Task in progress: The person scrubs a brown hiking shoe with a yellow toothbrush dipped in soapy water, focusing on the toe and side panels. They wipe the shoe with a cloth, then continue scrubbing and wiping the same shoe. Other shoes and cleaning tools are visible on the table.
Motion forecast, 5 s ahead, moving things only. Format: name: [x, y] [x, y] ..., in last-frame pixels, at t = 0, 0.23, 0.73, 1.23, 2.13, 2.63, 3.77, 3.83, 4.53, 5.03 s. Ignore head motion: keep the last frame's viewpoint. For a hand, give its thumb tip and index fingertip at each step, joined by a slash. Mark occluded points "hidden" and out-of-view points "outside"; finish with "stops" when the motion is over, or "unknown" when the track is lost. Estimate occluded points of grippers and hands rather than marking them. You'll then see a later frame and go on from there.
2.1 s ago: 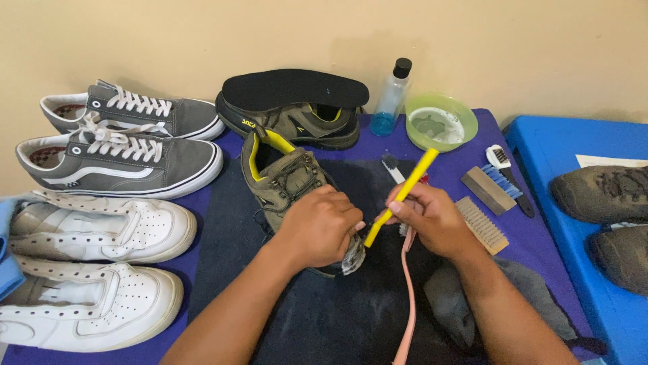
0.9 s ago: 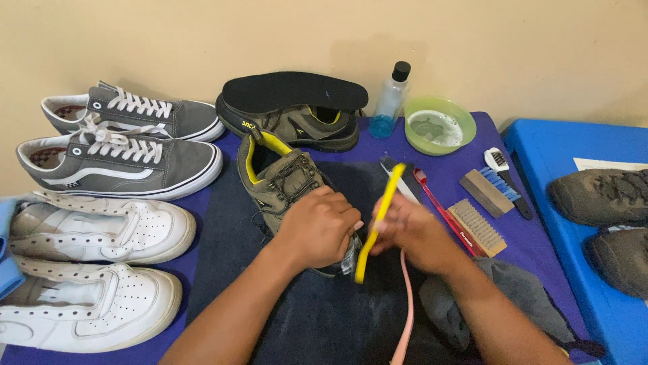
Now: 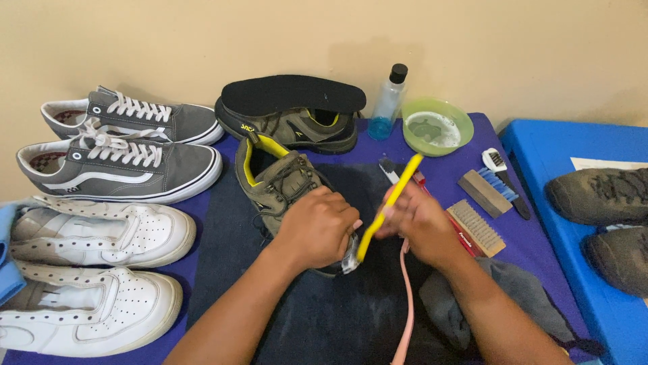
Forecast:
yellow toothbrush: [388, 207] [388, 205] [383, 209] [375, 222] [386, 206] [388, 205] [378, 213] [382, 208] [391, 198] [376, 218]
right hand: [381, 216]/[380, 206] [386, 209]/[385, 200] [378, 218]/[376, 205] [372, 229]/[368, 216] [385, 211]/[383, 204] [383, 209]/[381, 200] [380, 212]/[377, 202] [379, 215]/[375, 204] [386, 202]/[383, 193] [375, 226]/[369, 213]

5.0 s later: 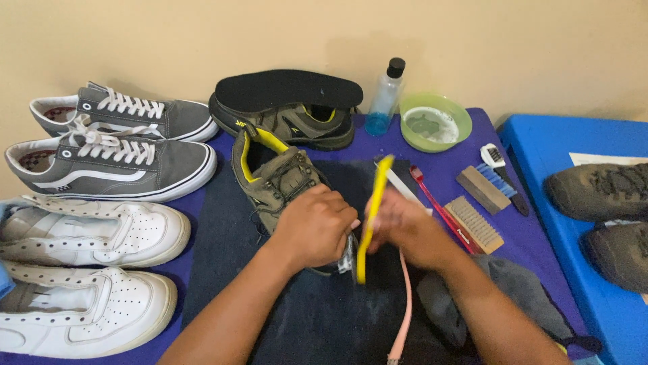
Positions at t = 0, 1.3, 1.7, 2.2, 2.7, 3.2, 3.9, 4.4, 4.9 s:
yellow toothbrush: [373, 217] [382, 197] stops
grey and yellow cloth: [494, 301] [477, 307] [393, 251] [399, 270] [445, 258] [397, 265] [407, 246] [400, 264] [397, 259]
left hand: [355, 220]/[345, 228] [311, 171]/[280, 159] [304, 166]/[280, 161] [303, 165]/[282, 165] [274, 158]/[257, 160] [295, 168]/[276, 167] [279, 168]/[267, 177] [288, 170]/[269, 174] [286, 169]/[275, 177]
right hand: [372, 224]/[367, 211] [468, 289]/[457, 274] [352, 225]/[354, 192] [352, 292]/[343, 260] [465, 244]/[473, 219] [365, 289]/[333, 265] [390, 236]/[379, 225] [371, 282]/[362, 269] [344, 255]/[352, 241]

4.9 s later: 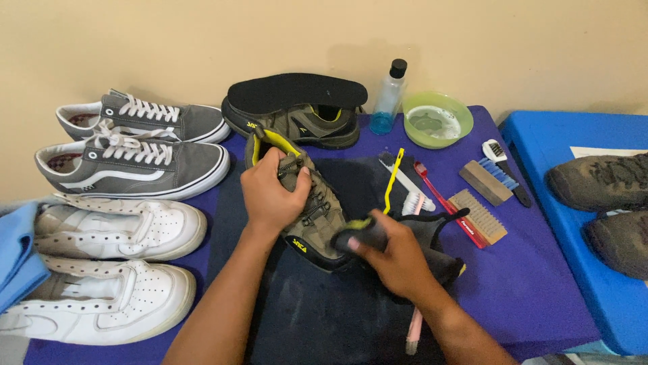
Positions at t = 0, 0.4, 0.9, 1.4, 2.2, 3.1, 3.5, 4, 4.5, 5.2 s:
yellow toothbrush: [391, 185] [391, 185] [391, 185] [391, 185] [390, 189] [414, 197] [435, 183] [407, 204] [426, 187] [415, 197]
grey and yellow cloth: [407, 245] [407, 243] [410, 244] [543, 265] [463, 293] stops
left hand: [300, 162]/[290, 170] [300, 163]/[287, 169] [297, 162]/[285, 171] [290, 162]/[273, 171] [292, 158]/[279, 155] [292, 156]/[287, 169] [294, 159]/[289, 167] [307, 162]/[298, 166] [315, 161]/[296, 165] [312, 159]/[298, 160]
right hand: [357, 244]/[364, 231] [351, 242]/[356, 234] [367, 241]/[366, 229] [642, 222]/[595, 168] [398, 196]/[388, 187] [377, 237]/[391, 219] [395, 222]/[405, 207] [374, 250]/[383, 228] [391, 218]/[401, 203] [386, 234]/[393, 215]

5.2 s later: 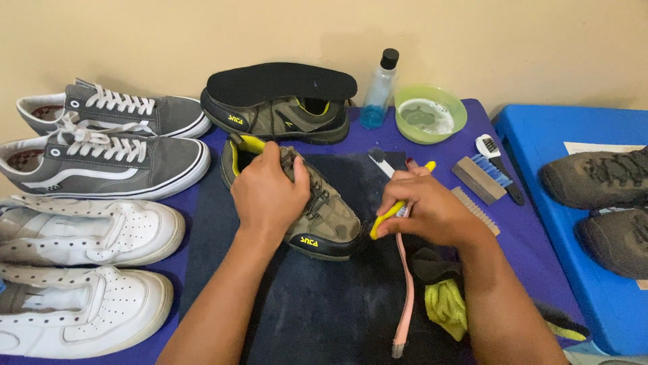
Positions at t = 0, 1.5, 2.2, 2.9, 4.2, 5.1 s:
yellow toothbrush: [402, 200] [398, 197] [406, 183] [376, 170] stops
grey and yellow cloth: [454, 298] [454, 298] [454, 298] [469, 295] [418, 293] [444, 289]
left hand: [294, 158]/[279, 159] [296, 159]/[281, 162] [287, 161]/[277, 166] [271, 166]/[261, 180] [280, 163]/[269, 175] [285, 163]/[275, 169]
right hand: [372, 237]/[380, 217] [371, 228]/[378, 211] [376, 199]/[374, 187] [437, 257]/[457, 265] [315, 322]/[312, 292] [355, 270]/[353, 236]

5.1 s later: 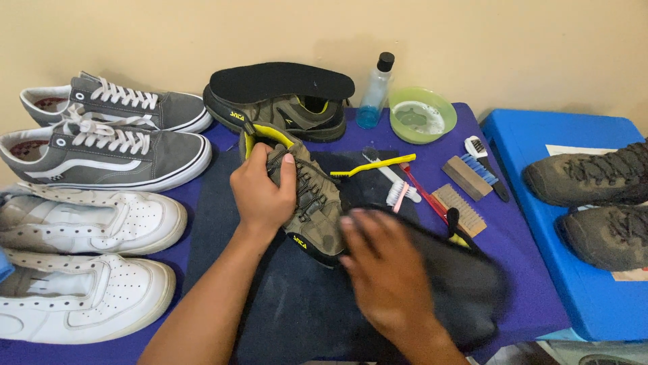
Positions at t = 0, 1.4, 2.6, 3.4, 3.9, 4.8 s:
brown hiking shoe with yellow lining: [304, 198] [291, 196] [287, 183] [306, 178] [312, 173] [301, 168]
yellow toothbrush: [374, 165] [374, 165] [399, 149] [392, 157] [407, 150] [355, 195]
grey and yellow cloth: [435, 274] [495, 284] [500, 273] stops
left hand: [287, 156]/[276, 162] [286, 155]/[264, 163] [292, 153]/[261, 145] [308, 185]/[273, 153] [304, 176]/[275, 162] [270, 145]/[264, 164]
right hand: [352, 259]/[350, 227] [431, 270]/[429, 247] [400, 145]/[399, 151] [372, 189]/[384, 158] [408, 145]/[400, 149] [434, 144]/[439, 146]

